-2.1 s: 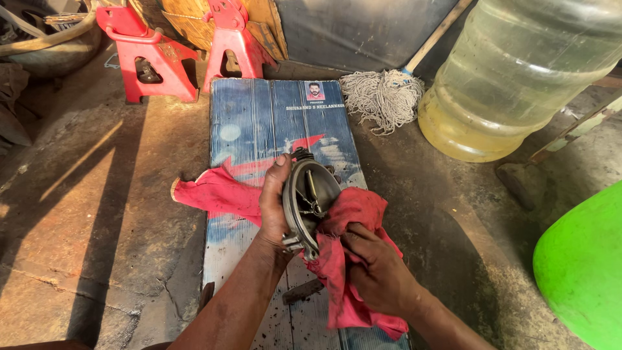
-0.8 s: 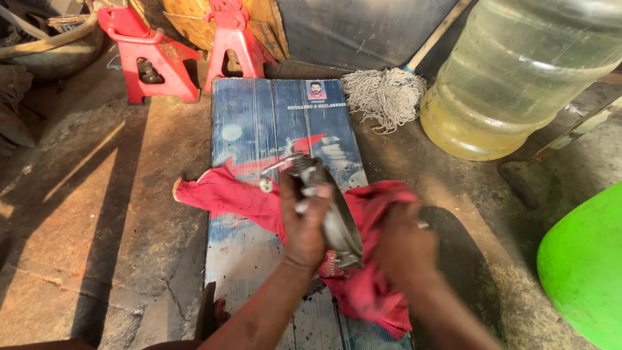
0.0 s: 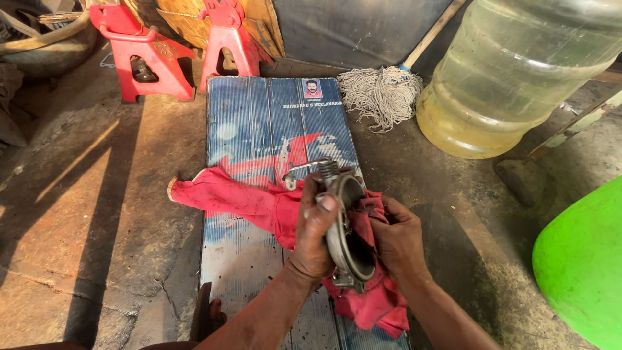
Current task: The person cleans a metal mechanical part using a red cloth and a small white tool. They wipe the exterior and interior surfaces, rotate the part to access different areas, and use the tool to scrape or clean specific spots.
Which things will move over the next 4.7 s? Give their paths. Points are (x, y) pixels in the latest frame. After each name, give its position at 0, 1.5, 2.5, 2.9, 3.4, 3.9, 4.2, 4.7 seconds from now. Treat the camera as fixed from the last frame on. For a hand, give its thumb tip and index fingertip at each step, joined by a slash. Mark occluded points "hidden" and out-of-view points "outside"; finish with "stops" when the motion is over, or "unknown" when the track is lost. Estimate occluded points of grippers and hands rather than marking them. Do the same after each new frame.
round metal housing cover: (350, 228) (321, 211) (331, 244) (338, 242) (333, 245) (316, 233) (319, 242) (321, 240)
stained red cloth: (372, 258) (378, 235) (298, 214) (300, 211) (294, 213) (351, 212) (345, 210) (353, 205)
left hand: (330, 201)/(337, 173) (277, 172)/(326, 171) (336, 197)/(351, 191) (338, 207)/(358, 191) (339, 203)/(350, 191) (296, 166)/(336, 190) (311, 180)/(344, 195) (318, 179)/(345, 196)
right hand: (361, 213)/(361, 198) (401, 200)/(395, 205) (346, 250)/(342, 231) (349, 234)/(341, 230) (345, 259)/(338, 230) (342, 253)/(334, 211) (339, 259)/(345, 248) (345, 260)/(338, 236)

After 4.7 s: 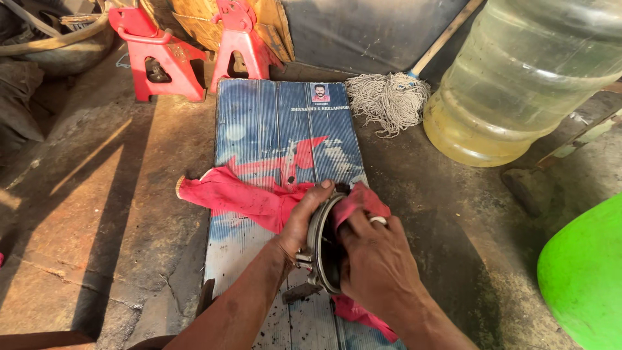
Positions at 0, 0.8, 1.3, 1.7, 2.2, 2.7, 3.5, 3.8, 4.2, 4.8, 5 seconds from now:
round metal housing cover: (326, 243) (322, 235) (324, 236) (331, 243) (314, 234) (325, 241) (322, 237) (330, 241) (325, 228) stops
stained red cloth: (358, 209) (363, 214) (371, 212) (361, 210) (363, 227) (370, 221) (375, 224) (372, 219) (363, 280) (370, 223) (371, 219)
left hand: (324, 182)/(350, 200) (313, 175)/(348, 196) (306, 178)/(348, 185) (320, 184)/(350, 196) (302, 174)/(344, 192) (327, 187)/(349, 205) (312, 183)/(335, 208) (333, 192)/(343, 203) (302, 171)/(343, 197) (316, 175)/(342, 197) (322, 180)/(344, 205)
right hand: (348, 264)/(342, 240) (340, 251)/(324, 228) (328, 243)/(323, 209) (351, 238)/(335, 225) (323, 266)/(317, 235) (334, 257)/(335, 240) (325, 246)/(320, 237) (348, 270)/(351, 264) (350, 224)/(344, 215) (334, 252)/(332, 230) (338, 253)/(335, 235)

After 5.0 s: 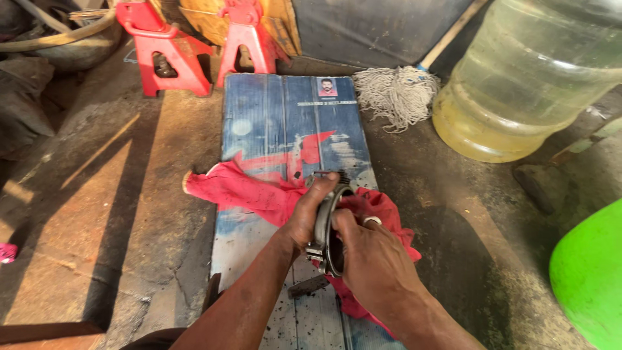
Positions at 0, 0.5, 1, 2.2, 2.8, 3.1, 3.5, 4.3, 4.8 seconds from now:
round metal housing cover: (330, 227) (322, 215) (331, 232) (329, 236) (314, 198) (315, 199) (318, 202) (331, 223) (328, 225)
stained red cloth: (379, 214) (383, 259) (383, 220) (380, 221) (383, 261) (393, 255) (393, 265) (385, 247) (391, 249)
left hand: (329, 175)/(352, 200) (279, 154)/(333, 159) (315, 170)/(345, 196) (339, 180)/(351, 203) (267, 146)/(318, 151) (270, 144)/(330, 154) (273, 145)/(333, 158) (319, 170)/(360, 190) (306, 175)/(351, 188)
right hand: (345, 248)/(342, 230) (396, 203)/(405, 192) (331, 239)/(328, 214) (344, 251)/(343, 228) (444, 266)/(432, 269) (449, 232)/(456, 226) (390, 200)/(401, 207) (338, 250)/(340, 238) (333, 265)/(323, 215)

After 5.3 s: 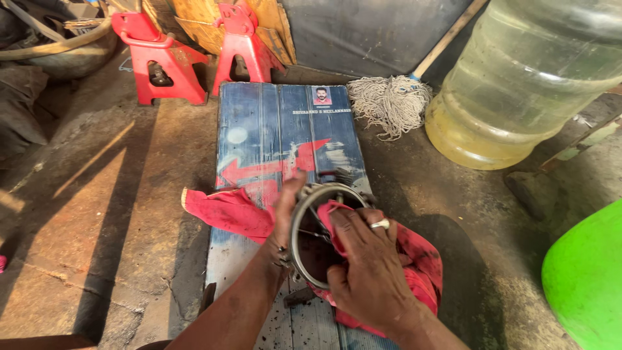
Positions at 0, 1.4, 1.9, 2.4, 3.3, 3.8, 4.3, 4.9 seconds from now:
round metal housing cover: (323, 233) (327, 232) (326, 234) (328, 235) (317, 216) (310, 208) stops
stained red cloth: (403, 258) (394, 260) (398, 259) (399, 259) (397, 255) (387, 246) stops
left hand: (302, 179)/(355, 201) (302, 180)/(350, 196) (297, 180)/(339, 191) (307, 182)/(348, 189) (281, 174)/(330, 173) (271, 172)/(326, 170) (276, 169)/(323, 166) (267, 172)/(310, 163)
right hand: (341, 267)/(334, 215) (344, 244)/(334, 203) (336, 269)/(326, 215) (327, 254)/(314, 230) (328, 283)/(324, 236) (323, 272)/(324, 227) (307, 275)/(313, 233) (317, 284)/(314, 227)

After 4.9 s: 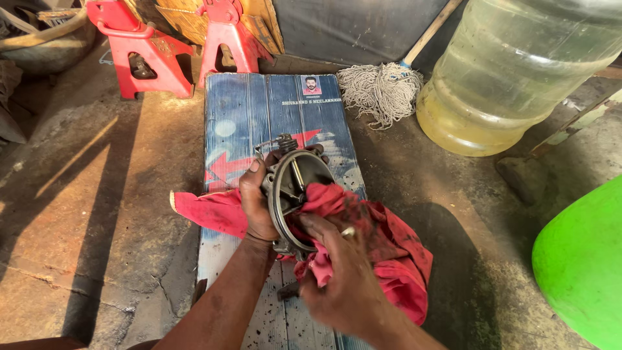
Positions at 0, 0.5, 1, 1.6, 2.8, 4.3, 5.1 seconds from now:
round metal housing cover: (296, 198) (297, 197) (293, 193) (297, 203) (322, 227) (324, 243) (321, 253)
stained red cloth: (374, 236) (362, 236) (348, 228) (340, 240) (357, 258) (359, 268) (351, 265)
left hand: (255, 164)/(299, 154) (258, 164)/(294, 150) (250, 161)/(293, 144) (269, 162)/(298, 153) (296, 181)/(335, 195) (306, 179)/(343, 195) (328, 193)/(351, 212)
right hand: (309, 276)/(304, 219) (319, 272)/(297, 230) (324, 274)/(300, 243) (339, 247)/(321, 236) (357, 217)/(361, 202) (358, 214)/(383, 198) (345, 238)/(355, 203)

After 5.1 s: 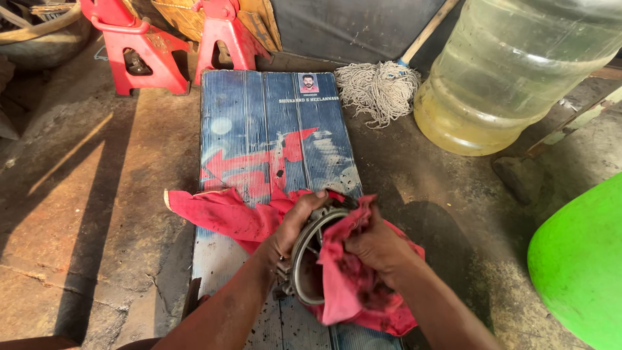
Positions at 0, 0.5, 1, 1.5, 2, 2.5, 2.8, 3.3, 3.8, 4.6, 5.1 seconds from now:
round metal housing cover: (315, 253) (321, 254) (319, 259) (311, 276) (322, 277) (311, 247) (309, 242) (304, 194) (295, 196) (288, 182) (280, 192)
stained red cloth: (345, 264) (354, 251) (350, 246) (356, 243) (358, 246) (389, 236) (396, 234) (356, 263) (353, 266) (373, 249) (373, 249)
left hand: (322, 192)/(345, 211) (315, 191)/(339, 216) (322, 194)/(337, 222) (332, 206)/(341, 229) (347, 227)/(349, 250) (294, 166)/(308, 182) (293, 167)/(330, 192) (255, 157)/(306, 158) (246, 165)/(291, 155) (204, 145)/(284, 132) (207, 184)/(261, 166)
right hand: (338, 237)/(349, 203) (360, 212)/(362, 182) (350, 198)/(372, 167) (347, 216)/(382, 146) (372, 206)/(376, 170) (453, 185)/(441, 163) (469, 170)/(460, 161) (323, 238)/(312, 224) (326, 239)/(317, 233) (305, 289)/(293, 281) (311, 301)/(311, 291)

